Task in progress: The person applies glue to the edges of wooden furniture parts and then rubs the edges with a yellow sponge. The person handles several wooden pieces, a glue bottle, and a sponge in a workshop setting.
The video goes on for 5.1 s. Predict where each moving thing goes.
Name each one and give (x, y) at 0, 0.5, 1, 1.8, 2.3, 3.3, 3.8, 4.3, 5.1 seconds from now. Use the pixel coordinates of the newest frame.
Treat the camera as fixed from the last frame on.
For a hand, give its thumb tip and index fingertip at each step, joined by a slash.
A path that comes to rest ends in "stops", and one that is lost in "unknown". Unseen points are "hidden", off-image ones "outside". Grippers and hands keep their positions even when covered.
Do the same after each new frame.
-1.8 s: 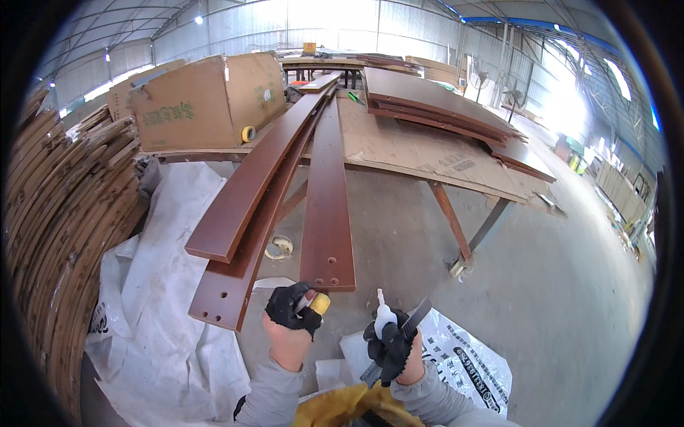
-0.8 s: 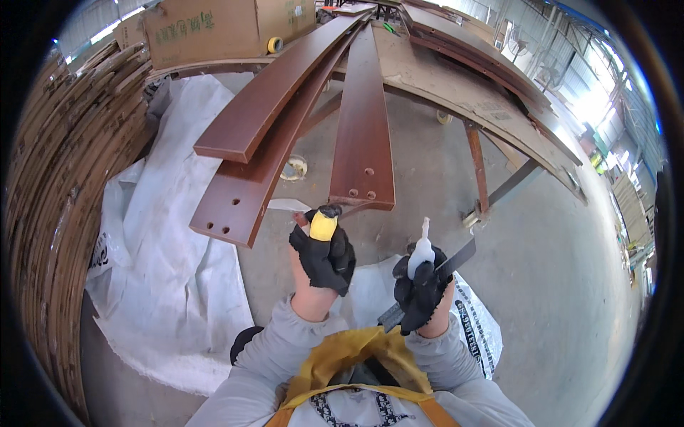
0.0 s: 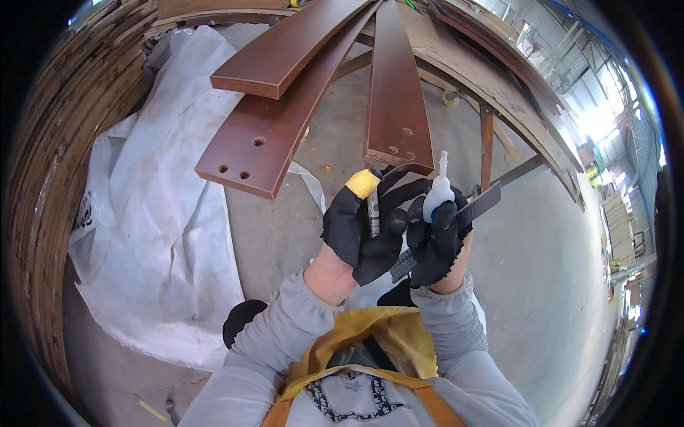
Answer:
white glue bottle: (439, 195) (441, 190) (434, 184) (435, 185) (422, 196) (465, 150) (510, 141) (479, 180) (408, 249)
long metal blade: (454, 222) (470, 215) (477, 210) (487, 201) (483, 202) (476, 204) (488, 201) (482, 226) (445, 251)
red-brown repair crayon: (373, 208) (375, 217) (383, 223) (386, 223) hidden hidden hidden (384, 235) (352, 231)
left hand: (362, 176)/(400, 169) (366, 184)/(404, 173) (374, 187)/(386, 208) (375, 194)/(392, 216) (369, 196)/(402, 208) (348, 171)/(368, 210) (346, 169)/(366, 206) (399, 217)/(415, 203) (393, 237)/(390, 221)
right hand: (442, 203)/(426, 187) (439, 203)/(441, 188) (430, 196)/(436, 177) (434, 195)/(441, 177) (426, 233)/(435, 186) (487, 165)/(456, 157) (519, 158)/(489, 135) (497, 189)/(463, 181) (409, 258)/(398, 246)

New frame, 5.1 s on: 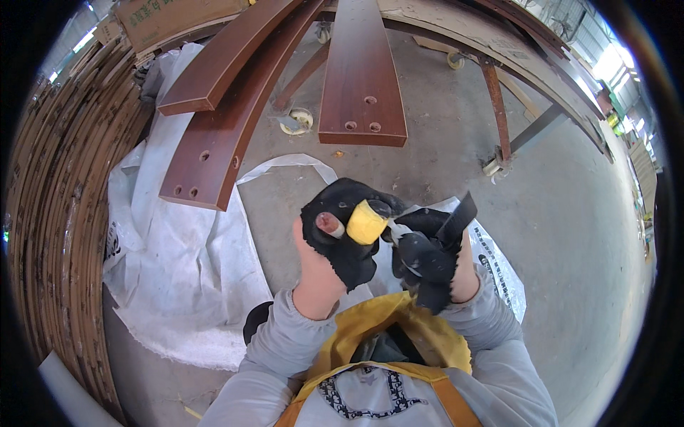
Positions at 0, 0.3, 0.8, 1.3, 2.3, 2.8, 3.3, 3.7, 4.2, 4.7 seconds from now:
white glue bottle: (404, 235) (403, 226) (382, 239) (393, 226) (459, 150) (480, 120) (472, 118) (483, 107) (462, 132) (451, 140)
long metal blade: (449, 233) (440, 229) (424, 223) (439, 228) (484, 139) (503, 112) (489, 171) (492, 178) (503, 169) (500, 169)
red-brown repair crayon: (330, 224) (321, 202) (300, 186) (292, 181) (289, 173) (300, 178) (321, 169) (306, 173) (305, 134) (323, 197)
left hand: (379, 225)/(375, 207) (334, 184)/(361, 186) (334, 188)/(346, 179) (324, 178)/(342, 167) (297, 154)/(307, 135) (320, 164)/(311, 137) (333, 167)/(326, 131) (316, 153)/(322, 135) (317, 126)/(314, 113) (343, 171)/(324, 157)
right hand: (405, 246)/(394, 233) (385, 241)/(393, 212) (388, 233)/(369, 222) (382, 241)/(381, 210) (461, 167)/(455, 155) (478, 127)/(482, 126) (493, 117)/(469, 128) (506, 107)/(467, 108) (481, 153)/(466, 134) (462, 156)/(464, 132)

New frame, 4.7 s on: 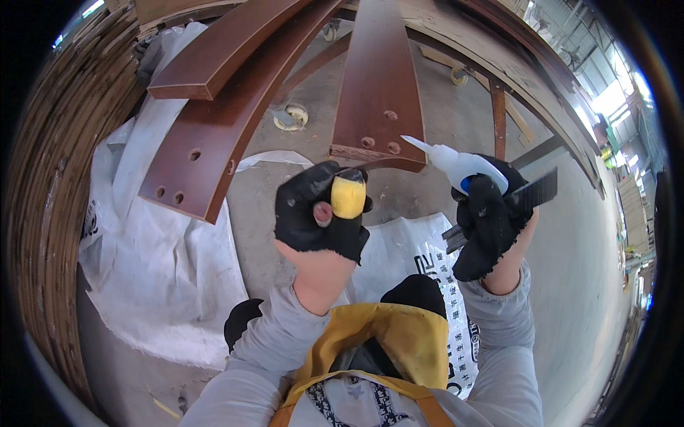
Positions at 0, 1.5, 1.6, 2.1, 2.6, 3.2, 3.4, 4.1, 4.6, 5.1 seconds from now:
white glue bottle: (466, 169) (447, 179) (451, 177) (456, 167) (442, 161) (431, 153) (426, 147) (426, 152) (452, 145) (457, 145)
long metal blade: (511, 206) hidden hidden hidden hidden (510, 141) (502, 130) (510, 142) (477, 131) (447, 123)
red-brown repair crayon: (323, 213) (342, 225) (344, 225) (351, 227) (354, 225) (351, 222) (351, 222) (343, 218) (352, 232) (365, 251)
brown edge banding strip: (381, 163) (382, 167) (384, 168) (390, 167) (392, 167) (388, 165) (387, 166) (384, 165) (393, 170) (405, 177)
left hand: (348, 187)/(329, 169) (349, 205)/(348, 181) (349, 206)/(349, 182) (357, 227)/(353, 188) (359, 228)/(352, 187) (358, 226)/(349, 185) (358, 229)/(350, 185) (353, 217)/(345, 182) (358, 222)/(354, 187) (360, 235)/(364, 191)
right hand: (476, 188)/(479, 162) (450, 190)/(461, 171) (453, 187)/(462, 170) (456, 171)/(468, 154) (437, 170)/(451, 151) (429, 164)/(441, 140) (423, 159)/(434, 130) (424, 160)/(437, 140) (445, 152)/(462, 129) (449, 154)/(467, 124)

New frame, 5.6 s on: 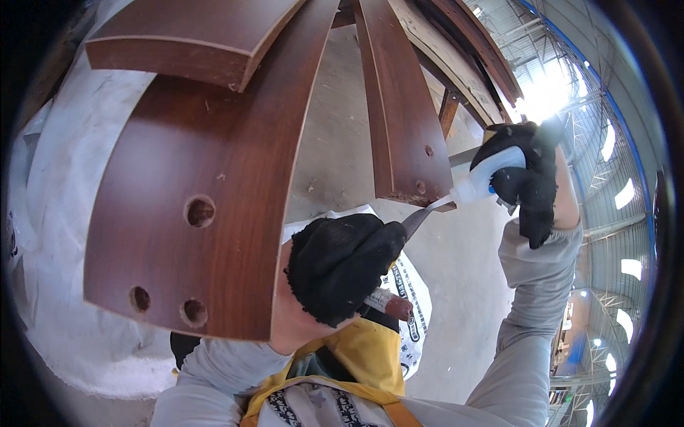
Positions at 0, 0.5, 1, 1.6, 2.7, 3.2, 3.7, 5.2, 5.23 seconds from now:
white glue bottle: (483, 178) (462, 179) (467, 178) (469, 184) (446, 184) (431, 189) (427, 208) (413, 225) (408, 227)
long metal blade: (476, 153) (517, 134) (531, 133) (531, 127) (494, 136) (467, 149) hidden (464, 239) (458, 248)
red-brown repair crayon: (388, 303) (389, 296) (391, 295) (398, 337) (364, 282) (337, 290) (346, 307) (374, 330) (376, 329)
brown edge banding strip: (419, 217) (416, 219) (419, 218) (423, 233) (406, 228) (400, 230) (387, 240) (377, 234) (378, 231)
left hand: (367, 288)/(387, 243) (366, 296)/(378, 244) (368, 299)/(370, 245) (347, 325)/(323, 270) (368, 276)/(366, 250) (348, 273)/(364, 257) (344, 279)/(336, 270) (368, 304)/(373, 286) (372, 302)/(374, 284)
right hand: (496, 187)/(494, 131) (482, 183)/(460, 138) (484, 170)/(455, 124) (480, 180)/(459, 142) (474, 186)/(435, 157) (455, 193)/(426, 164) (447, 203)/(412, 181) (469, 224)/(452, 216) (464, 226)/(445, 216)

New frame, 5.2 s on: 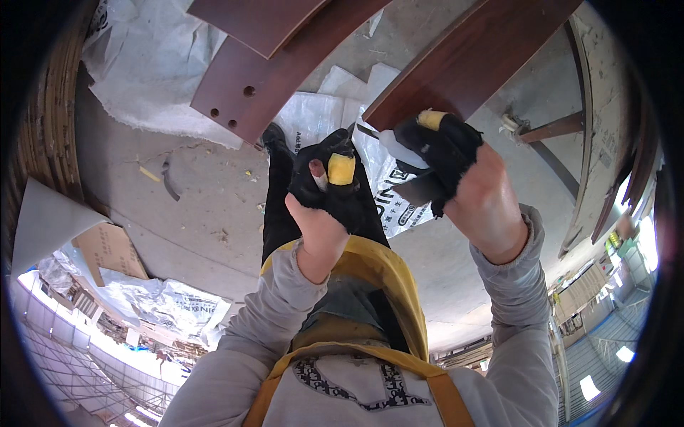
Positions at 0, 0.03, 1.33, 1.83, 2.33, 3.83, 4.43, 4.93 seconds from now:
white glue bottle: (400, 147) (397, 146) (456, 153) (449, 154) (441, 154) (425, 163) (428, 163) (417, 162)
long metal blade: (419, 189) (411, 188) (515, 180) (509, 175) (493, 182) (448, 215) (459, 217) (438, 218)
red-brown repair crayon: (318, 174) (318, 174) (342, 139) (334, 144) (331, 147) (337, 152) stops
brown edge banding strip: (370, 132) (369, 131) (396, 141) (391, 143) (386, 142) (379, 140) stops
left hand: (323, 160)/(345, 155) (323, 160)/(345, 154) (357, 125)/(360, 119) (358, 135)/(361, 130) (360, 150)/(355, 131) (365, 151)/(353, 139) (369, 151)/(360, 144) (367, 148)/(364, 142)
right hand: (436, 187)/(426, 169) (433, 184)/(424, 165) (472, 169)/(464, 132) (476, 168)/(459, 128) (447, 174)/(444, 135) (454, 210)/(446, 174) (459, 203)/(445, 167) (456, 197)/(445, 157)

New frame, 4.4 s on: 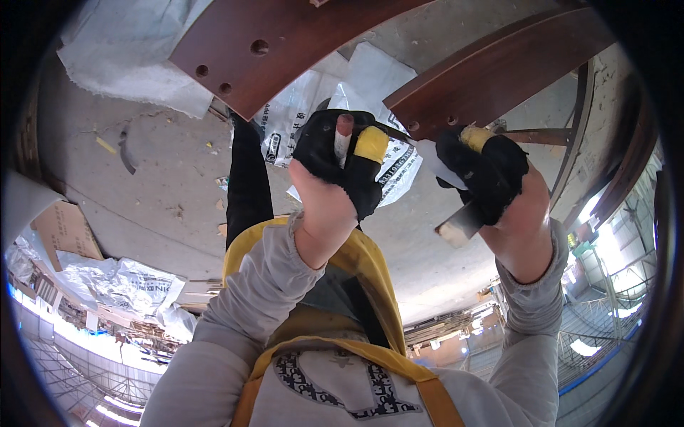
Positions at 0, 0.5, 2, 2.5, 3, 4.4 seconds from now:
white glue bottle: (436, 162) (427, 161) (468, 83) (471, 82) (466, 81) (443, 206)
long metal blade: (462, 222) (442, 221) (492, 129) (488, 129) (486, 129) (464, 239)
red-brown repair crayon: (343, 139) (344, 139) (354, 102) hidden hidden hidden
left hand: (374, 140)/(365, 131) (375, 137)/(371, 129) (351, 97)/(379, 102) (390, 144)/(412, 156) (379, 134)/(395, 154) (365, 115)/(382, 135)
right hand: (462, 207)/(456, 170) (462, 201)/(458, 160) (474, 107)/(481, 86) (474, 104)/(481, 81) (470, 105)/(477, 80) (459, 224)/(458, 185)

